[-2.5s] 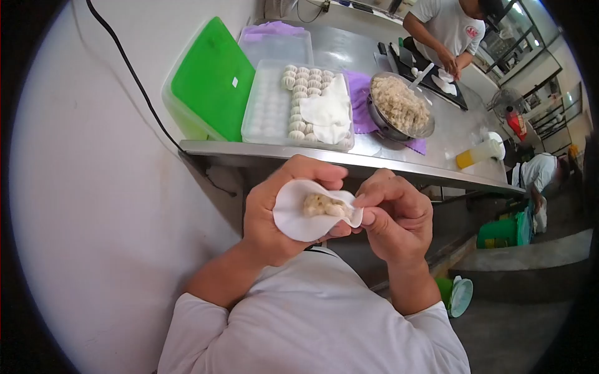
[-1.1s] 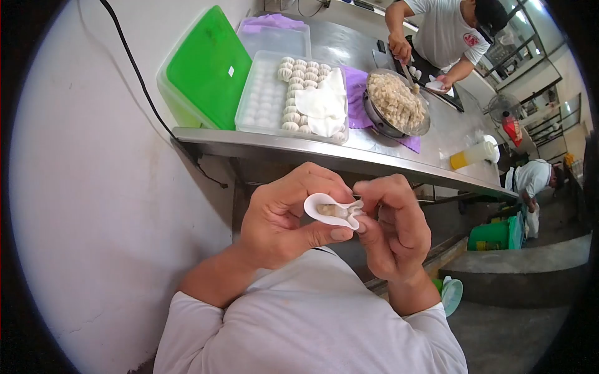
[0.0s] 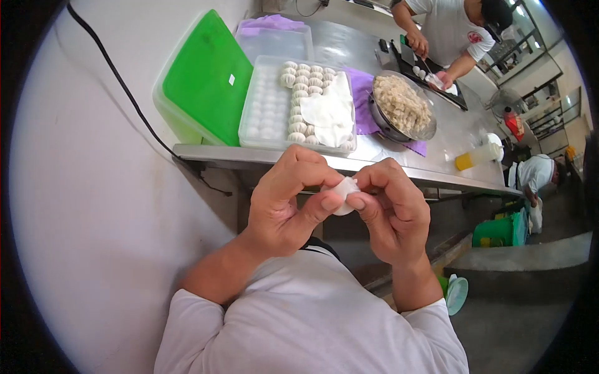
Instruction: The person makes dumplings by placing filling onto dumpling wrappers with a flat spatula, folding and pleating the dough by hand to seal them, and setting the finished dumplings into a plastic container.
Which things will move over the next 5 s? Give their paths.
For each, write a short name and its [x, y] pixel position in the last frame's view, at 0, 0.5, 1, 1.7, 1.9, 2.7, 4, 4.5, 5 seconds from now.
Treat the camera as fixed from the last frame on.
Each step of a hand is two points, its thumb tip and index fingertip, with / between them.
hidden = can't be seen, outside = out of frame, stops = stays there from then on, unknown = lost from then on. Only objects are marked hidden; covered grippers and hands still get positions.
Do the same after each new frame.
pleated white dumpling: [343, 195] [380, 150] [343, 109] [323, 98] [323, 88] [291, 52] [286, 87] stops
left hand: [340, 202]/[335, 179] [378, 135]/[381, 123] [349, 110]/[348, 92] [330, 101]/[333, 84] [331, 91]/[331, 75] [298, 53]/[292, 44] [288, 66]/[277, 57] [313, 88]/[302, 86] [330, 116]/[320, 114]
right hand: [351, 197]/[359, 185] [390, 150]/[390, 132] [358, 100]/[357, 110] [334, 81]/[331, 102] [334, 76]/[329, 93] [307, 42]/[304, 56] [329, 99]/[331, 95] [336, 111]/[333, 108] [343, 102]/[342, 99]

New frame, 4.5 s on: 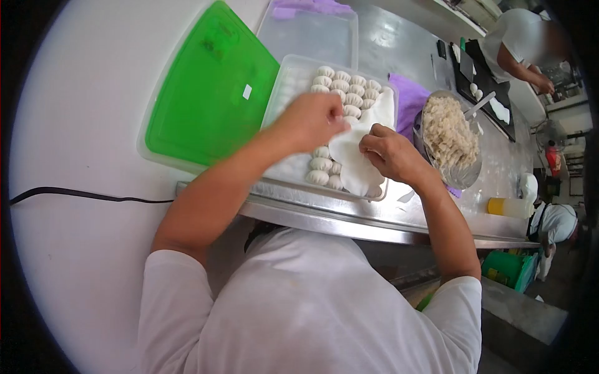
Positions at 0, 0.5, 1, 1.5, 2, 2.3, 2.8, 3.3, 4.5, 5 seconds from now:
dumpling wrapper with filling: hidden hidden [371, 148] [350, 132] [453, 161] [459, 197] [474, 213] [459, 206] [453, 199] [453, 198]
left hand: [346, 127]/[333, 119] [363, 158]/[351, 153] [361, 148]/[353, 143] [341, 117]/[342, 115] [456, 141]/[450, 139] [433, 157]/[439, 140] [432, 145]/[434, 144] [426, 147]/[431, 148] [430, 142]/[435, 143] [428, 134]/[433, 135]
right hand: [372, 155]/[368, 150] [383, 144]/[382, 139] [390, 149]/[391, 146] [373, 135]/[374, 122] [491, 176]/[447, 144] [465, 199]/[456, 191] [490, 210]/[478, 202] [476, 198]/[465, 192] [467, 192]/[455, 186] [468, 190]/[456, 185]

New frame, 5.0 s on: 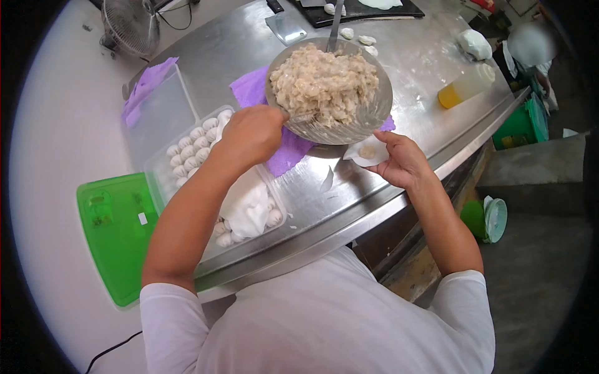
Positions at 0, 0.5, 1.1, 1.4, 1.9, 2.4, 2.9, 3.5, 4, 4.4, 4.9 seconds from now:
dumpling wrapper with filling: [367, 151] [367, 155] [366, 154] [372, 153] [367, 153] [366, 160] [368, 172] [317, 208] [272, 352] outside outside
flat metal spatula: [296, 122] [301, 129] [314, 134] [337, 149] [329, 150] [333, 163] [310, 127] [260, 121] stops
left hand: [267, 131]/[283, 119] [269, 133]/[288, 126] [287, 141]/[297, 135] [296, 160]/[312, 151] [278, 160]/[306, 146] [268, 175]/[303, 156] [293, 135]/[294, 124] [300, 230]/[300, 203] [300, 348]/[270, 345] outside outside
right hand: [377, 130]/[363, 133] [376, 131]/[363, 134] [377, 130]/[363, 134] [381, 127]/[364, 130] [391, 122]/[361, 127] [389, 127]/[360, 135] [382, 150]/[360, 151] [343, 225]/[331, 194] [299, 355]/[275, 326] outside outside

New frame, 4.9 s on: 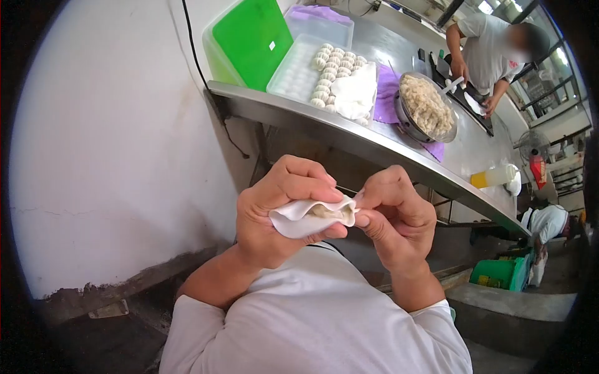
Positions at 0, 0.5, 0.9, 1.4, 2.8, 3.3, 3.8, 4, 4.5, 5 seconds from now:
dumpling wrapper with filling: [314, 215] [329, 205] [314, 205] [302, 202] [285, 200] [284, 168] [356, 119] [373, 105] [370, 74] [337, 36]
left hand: [342, 230]/[336, 190] [356, 237]/[349, 196] [332, 229]/[329, 195] [316, 223]/[317, 195] [283, 199]/[282, 183] [275, 154]/[297, 147] [355, 126]/[356, 107] [377, 110]/[375, 94] [375, 80]/[373, 67] [340, 42]/[339, 32]
right hand: [356, 218]/[360, 203] [359, 221]/[364, 206] [339, 220]/[348, 204] [320, 215]/[331, 200] [296, 198]/[304, 188] [296, 175]/[301, 152] [366, 116]/[367, 129] [383, 101]/[383, 113] [380, 72]/[379, 84] [355, 36]/[346, 49]

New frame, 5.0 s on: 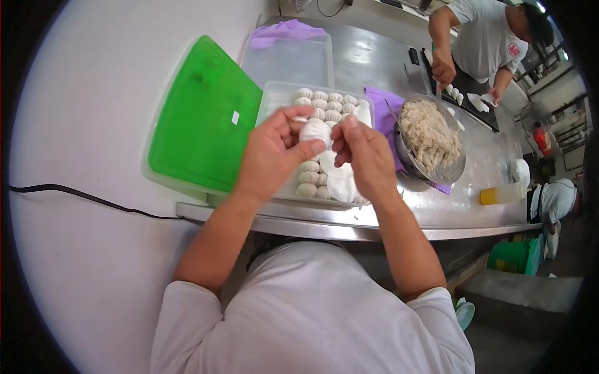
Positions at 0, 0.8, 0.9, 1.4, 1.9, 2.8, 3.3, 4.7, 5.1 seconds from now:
dumpling wrapper with filling: [315, 135] [300, 133] [298, 133] [300, 132] [300, 132] [301, 132] [301, 132] hidden hidden
stack of white dumpling wrappers: [341, 172] [341, 172] [341, 172] [341, 172] [341, 172] [350, 149] [355, 127] [352, 143] [349, 154]
round white dumpling wrapper: hidden hidden hidden hidden hidden hidden hidden [409, 136] [369, 118]
left hand: [322, 146]/[317, 118] [298, 138]/[299, 126] [297, 137]/[296, 123] [305, 134]/[296, 125] [332, 145]/[328, 136] [352, 105]/[343, 94] [360, 109]/[362, 105] [354, 104]/[339, 94] [359, 111]/[365, 112]
right hand: [343, 121]/[331, 139] [353, 123]/[354, 129] [358, 123]/[360, 127] [353, 178]/[353, 167] [369, 142]/[369, 140] [364, 107]/[366, 103] [385, 114]/[392, 107] [419, 124]/[415, 116] [385, 115]/[386, 120]

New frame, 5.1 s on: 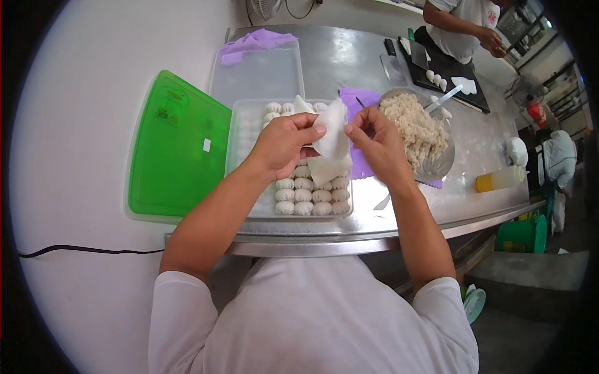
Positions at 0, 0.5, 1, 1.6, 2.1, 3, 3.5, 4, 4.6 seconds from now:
flat metal spatula: [361, 104] [361, 104] [361, 104] [361, 104] [392, 140] [403, 161] [425, 173] [425, 185] [426, 176]
round white dumpling wrapper: [332, 129] [332, 140] [352, 132] [410, 168] [455, 195] [435, 197] [432, 192] [436, 188] [436, 188]
round white dumpling wrapper: hidden hidden hidden [333, 132] [333, 117] stops
left hand: [320, 124]/[329, 122] [327, 138]/[334, 133] [340, 137]/[348, 134] [329, 120]/[341, 117] [379, 123]/[386, 117] [387, 153]/[398, 154] [404, 167]/[418, 166] [399, 170]/[417, 174] [397, 164]/[418, 166]
right hand: [347, 125]/[352, 129] [335, 137]/[341, 136] [351, 133]/[353, 137] [431, 166]/[417, 152] [473, 189]/[459, 184] [452, 184]/[439, 181] [450, 180]/[435, 175] [454, 178]/[438, 173] [456, 176]/[436, 172]

